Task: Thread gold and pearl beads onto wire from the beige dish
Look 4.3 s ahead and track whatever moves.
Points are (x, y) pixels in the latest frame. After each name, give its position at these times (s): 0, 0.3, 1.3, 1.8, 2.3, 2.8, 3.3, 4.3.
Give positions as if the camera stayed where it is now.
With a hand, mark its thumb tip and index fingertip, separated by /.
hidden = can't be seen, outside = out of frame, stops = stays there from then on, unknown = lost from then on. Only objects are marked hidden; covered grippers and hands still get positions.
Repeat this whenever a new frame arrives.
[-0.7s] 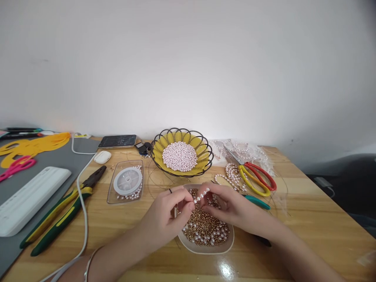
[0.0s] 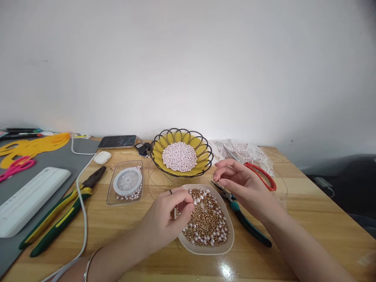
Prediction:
right hand: (218, 179)/(217, 168) (219, 179)/(216, 169) (217, 183)/(214, 171) (215, 189)/(211, 175) (212, 181)/(215, 190) (208, 197)/(206, 196) (205, 189)/(205, 194) (204, 192)/(203, 196)

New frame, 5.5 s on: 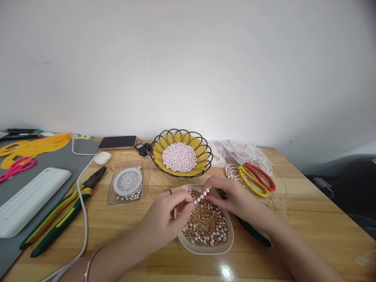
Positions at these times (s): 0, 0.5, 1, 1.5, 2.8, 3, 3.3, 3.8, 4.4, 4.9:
pearl bead: hidden hidden hidden (217, 181) (217, 181) (217, 182) (216, 184) (218, 185) (217, 186) (214, 192)
right hand: (206, 194)/(205, 198) (208, 187)/(207, 189) (218, 180)/(215, 178) (217, 181)/(217, 181) (217, 183)/(217, 181) (217, 183)/(218, 181) (216, 185)/(217, 183) (216, 187)/(219, 186) (215, 187)/(218, 187) (213, 195)/(215, 192)

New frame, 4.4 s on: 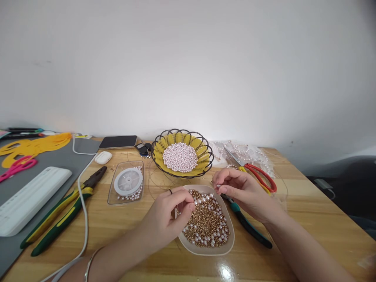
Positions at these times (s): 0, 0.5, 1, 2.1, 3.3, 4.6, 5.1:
wire strand of pearl and gold beads: (203, 200) (203, 199) (204, 199) (202, 192) (203, 197) stops
right hand: (216, 188)/(219, 187) (214, 196)/(216, 193) (215, 187)/(217, 194) (202, 205)/(202, 207) (222, 172)/(222, 180) (221, 179)/(219, 181) (223, 178)/(220, 182)

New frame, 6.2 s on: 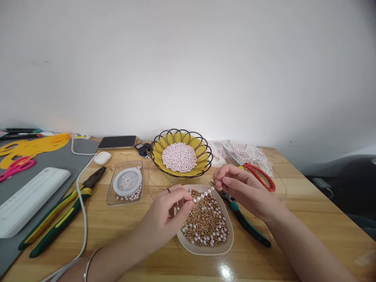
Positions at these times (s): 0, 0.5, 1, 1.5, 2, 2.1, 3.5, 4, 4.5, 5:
right hand: (221, 178)/(221, 182) (222, 178)/(221, 183) (220, 182)/(215, 184) (208, 191)/(211, 196) (215, 195)/(212, 199) (214, 196)/(212, 199) (218, 175)/(217, 174) (217, 177)/(215, 173) stops

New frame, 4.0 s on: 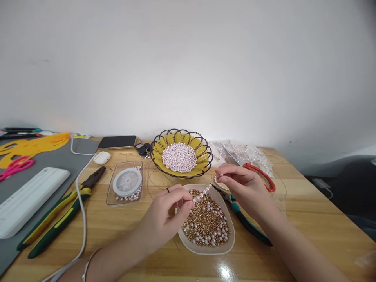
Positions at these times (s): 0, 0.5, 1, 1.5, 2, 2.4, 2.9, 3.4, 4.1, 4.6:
right hand: (217, 177)/(215, 174) (215, 177)/(213, 173) (215, 178)/(214, 175) (216, 178)/(214, 175) (216, 179)/(214, 175) (215, 179)/(213, 174) (215, 178)/(214, 175) (216, 179)/(214, 175) (218, 180)/(216, 178) (219, 184)/(216, 182)

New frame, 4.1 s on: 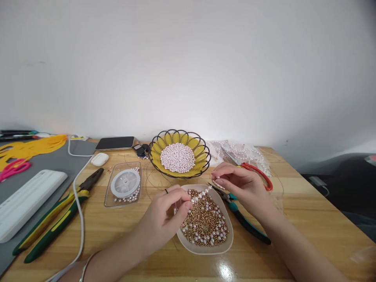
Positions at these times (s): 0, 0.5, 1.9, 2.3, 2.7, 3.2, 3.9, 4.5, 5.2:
pearl bead: (215, 178) (219, 182) (215, 186) hidden hidden hidden hidden hidden hidden
right hand: (216, 180)/(213, 178) (216, 184)/(214, 182) (222, 182)/(213, 183) (203, 197)/(205, 202) (211, 199)/(209, 200) (208, 192)/(210, 196) (220, 176)/(219, 182) (220, 177)/(219, 181) (218, 179)/(217, 181)

